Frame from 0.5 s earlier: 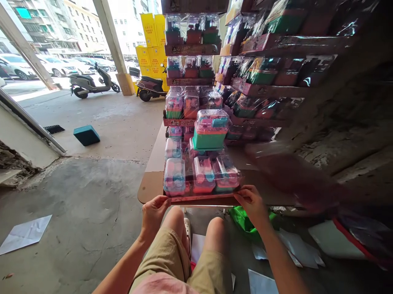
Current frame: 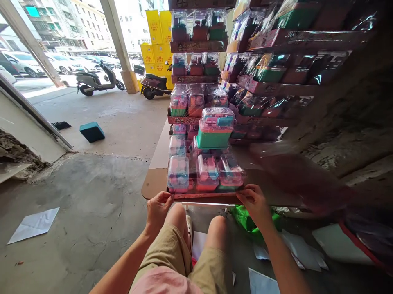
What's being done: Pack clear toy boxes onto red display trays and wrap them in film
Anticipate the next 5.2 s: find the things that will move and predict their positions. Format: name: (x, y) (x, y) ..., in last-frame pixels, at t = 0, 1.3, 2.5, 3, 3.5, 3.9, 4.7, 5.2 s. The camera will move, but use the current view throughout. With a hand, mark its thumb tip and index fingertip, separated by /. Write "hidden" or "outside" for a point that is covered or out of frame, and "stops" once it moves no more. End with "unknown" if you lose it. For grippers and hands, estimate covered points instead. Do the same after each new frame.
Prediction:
left hand: (173, 196)/(173, 199) (173, 196)/(173, 201) (173, 196)/(172, 201) (173, 196)/(172, 201) (171, 194)/(171, 195) (171, 195)/(172, 195) (164, 185)/(166, 187) (168, 184)/(166, 188)
right hand: (237, 193)/(237, 196) (235, 192)/(239, 198) (235, 192)/(238, 197) (235, 191)/(237, 197) (235, 191)/(237, 191) (232, 193)/(237, 191) (238, 201)/(236, 194) (197, 209)/(193, 196)

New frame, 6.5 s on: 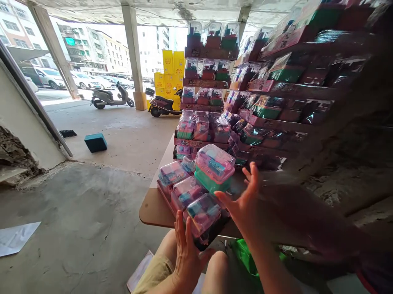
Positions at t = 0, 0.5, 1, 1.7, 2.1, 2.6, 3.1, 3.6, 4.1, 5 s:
red display tray of toy boxes: (193, 196) (200, 201) (210, 205) (210, 210) (210, 207) (211, 202) stops
clear toy box with green base: (214, 169) (214, 169) (214, 169) (206, 175) (234, 161) (229, 165) stops
clear plastic wrapping film: (192, 198) (202, 202) (216, 209) (210, 224) (211, 223) (213, 222) (214, 229) (204, 233) (203, 229) (211, 234)
left hand: (206, 243)/(186, 217) (193, 241)/(179, 212) (165, 190)/(163, 176) (169, 232)/(166, 209) unknown
right hand: (217, 191)/(251, 164) (240, 207)/(237, 208) (190, 258)/(189, 244) (212, 173)/(210, 156) (231, 163)/(242, 151) (262, 184)/(266, 181) (254, 238)/(254, 243) (233, 260)/(227, 259) (176, 251)/(176, 250) (177, 254)/(177, 258)

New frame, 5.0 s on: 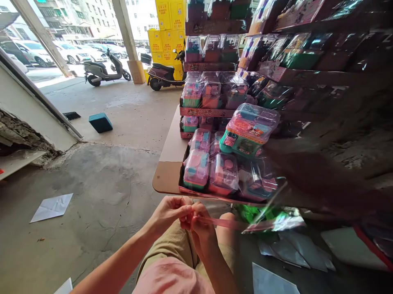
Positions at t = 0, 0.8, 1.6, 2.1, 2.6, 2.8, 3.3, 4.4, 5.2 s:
clear plastic wrapping film: (226, 200) (223, 198) (220, 190) (226, 199) (224, 198) (223, 198) (224, 192) (222, 187) (225, 187)
left hand: (196, 207)/(189, 217) (192, 204)/(184, 215) (191, 204)/(184, 211) (194, 211)/(184, 215) (190, 210)/(181, 215) (188, 206)/(181, 213) (182, 192)/(179, 195) (227, 175)/(234, 171) (184, 182)/(183, 183)

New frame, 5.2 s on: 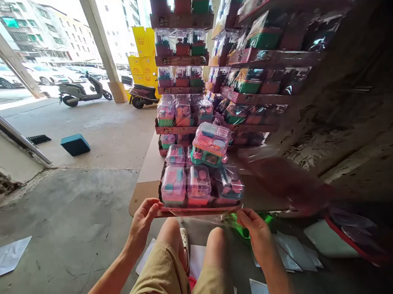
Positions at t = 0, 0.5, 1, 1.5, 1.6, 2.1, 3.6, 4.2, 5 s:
clear plastic wrapping film: (201, 203) (202, 205) (201, 204) (201, 197) (200, 197) (201, 196) (199, 196) (200, 193) (202, 194)
left hand: (159, 203)/(160, 204) (169, 211)/(170, 216) (169, 212)/(168, 223) (168, 212)/(167, 218) (168, 212)/(167, 216) (169, 209)/(167, 217) (168, 207)/(164, 216) (167, 206)/(165, 216) (164, 207)/(163, 209)
right hand: (241, 211)/(238, 213) (238, 218)/(237, 218) (239, 217)/(239, 223) (235, 215)/(234, 217) (235, 214)/(234, 216) (233, 210)/(232, 214) (233, 208)/(232, 212) (232, 209)/(232, 213) (234, 208)/(239, 204)

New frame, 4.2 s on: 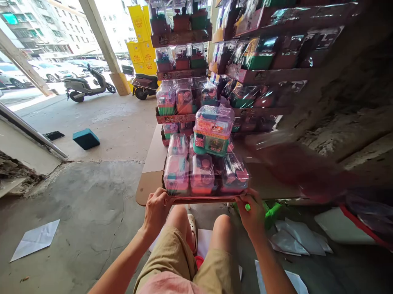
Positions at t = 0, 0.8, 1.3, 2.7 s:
right hand: (237, 197)/(237, 201) (239, 196)/(245, 192) (227, 197)/(241, 190) (223, 212)/(224, 198)

